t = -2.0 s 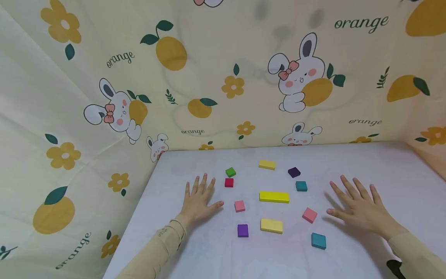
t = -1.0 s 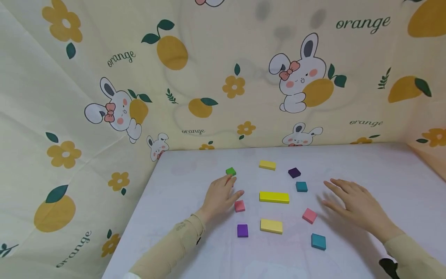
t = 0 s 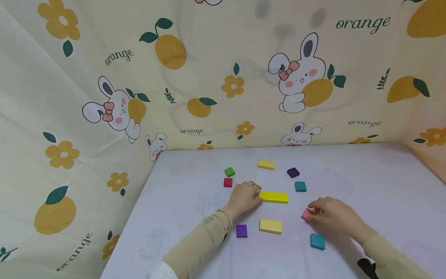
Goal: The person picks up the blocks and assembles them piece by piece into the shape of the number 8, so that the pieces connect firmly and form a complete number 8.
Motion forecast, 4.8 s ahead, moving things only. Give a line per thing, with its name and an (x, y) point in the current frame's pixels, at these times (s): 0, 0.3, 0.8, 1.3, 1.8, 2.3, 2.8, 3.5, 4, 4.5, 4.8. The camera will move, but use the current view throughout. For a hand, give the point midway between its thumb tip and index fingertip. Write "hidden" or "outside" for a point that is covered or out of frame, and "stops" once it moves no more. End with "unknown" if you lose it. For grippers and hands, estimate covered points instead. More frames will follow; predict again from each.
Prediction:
pink square block: (307, 215) (307, 215) (307, 215) (304, 213) (296, 207) (292, 206) stops
right hand: (312, 215) (313, 216) (312, 218) (308, 216) (301, 211) (297, 207) stops

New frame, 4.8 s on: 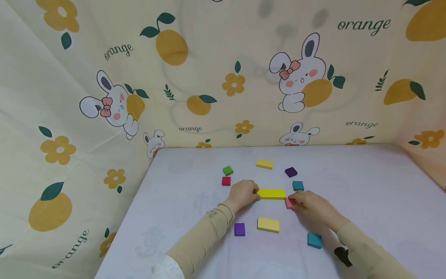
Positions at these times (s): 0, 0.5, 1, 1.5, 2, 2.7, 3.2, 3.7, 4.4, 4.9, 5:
teal square block: (298, 185) (298, 185) (298, 185) (297, 185) (297, 185) (289, 186) stops
left hand: (263, 194) (263, 194) (263, 193) (263, 193) (263, 193) (263, 193) (263, 193) (263, 194) (253, 195) (240, 204) (238, 204)
right hand: (294, 204) (297, 198) (305, 184) (303, 184) (303, 185) (294, 186) stops

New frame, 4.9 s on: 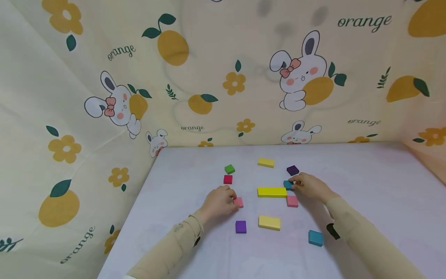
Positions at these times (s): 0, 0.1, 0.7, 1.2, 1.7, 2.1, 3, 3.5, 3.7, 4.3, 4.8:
pink square block: (238, 202) (238, 202) (239, 203) (243, 197) (248, 189) (251, 186) stops
left hand: (241, 203) (240, 203) (239, 204) (243, 198) (249, 190) (253, 186) (254, 186) (254, 185) (254, 185) (250, 196) (245, 223)

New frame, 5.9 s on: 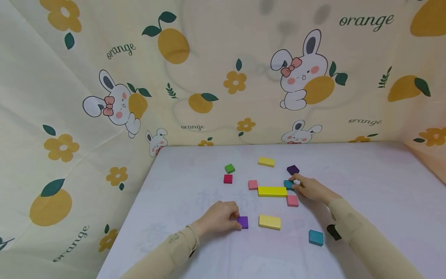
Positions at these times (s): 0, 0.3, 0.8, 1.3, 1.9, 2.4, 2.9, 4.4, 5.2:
bright purple square block: (242, 222) (247, 215) (251, 206) (255, 200) stops
left hand: (244, 223) (248, 216) (253, 207) (256, 201) stops
right hand: (294, 185) (294, 185) (294, 185) (294, 185) (294, 185) (294, 185) (294, 185) (300, 194) (321, 234)

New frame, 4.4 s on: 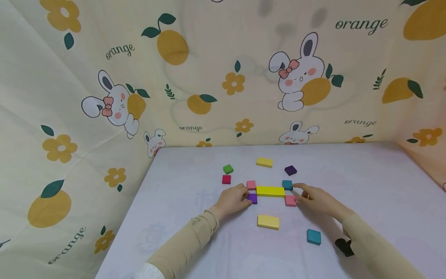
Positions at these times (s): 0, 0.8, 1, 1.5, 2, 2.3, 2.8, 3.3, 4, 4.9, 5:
teal square block: (314, 236) (314, 236) (314, 237) (311, 232) (300, 223) (294, 217) (287, 212) stops
left hand: (254, 199) (254, 199) (254, 199) (253, 199) (254, 199) (254, 200) (254, 199) (254, 199) (254, 199) (237, 181) (233, 180)
right hand: (298, 194) (319, 233) (321, 237) (317, 235) (307, 225) (301, 220) (295, 216) stops

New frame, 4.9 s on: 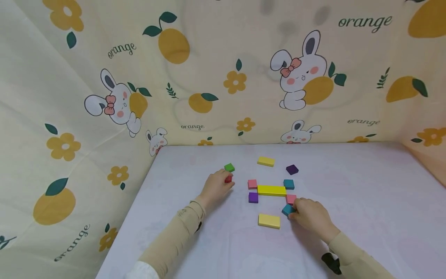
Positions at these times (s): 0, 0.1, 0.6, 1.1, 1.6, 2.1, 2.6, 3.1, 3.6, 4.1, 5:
red square block: (229, 178) (229, 178) (228, 178) (229, 179) (230, 184) (235, 194) (242, 205) (249, 208) (254, 208) stops
left hand: (238, 180) (234, 179) (230, 177) (230, 179) (231, 187) (235, 197) (244, 207) (251, 210) (256, 210) stops

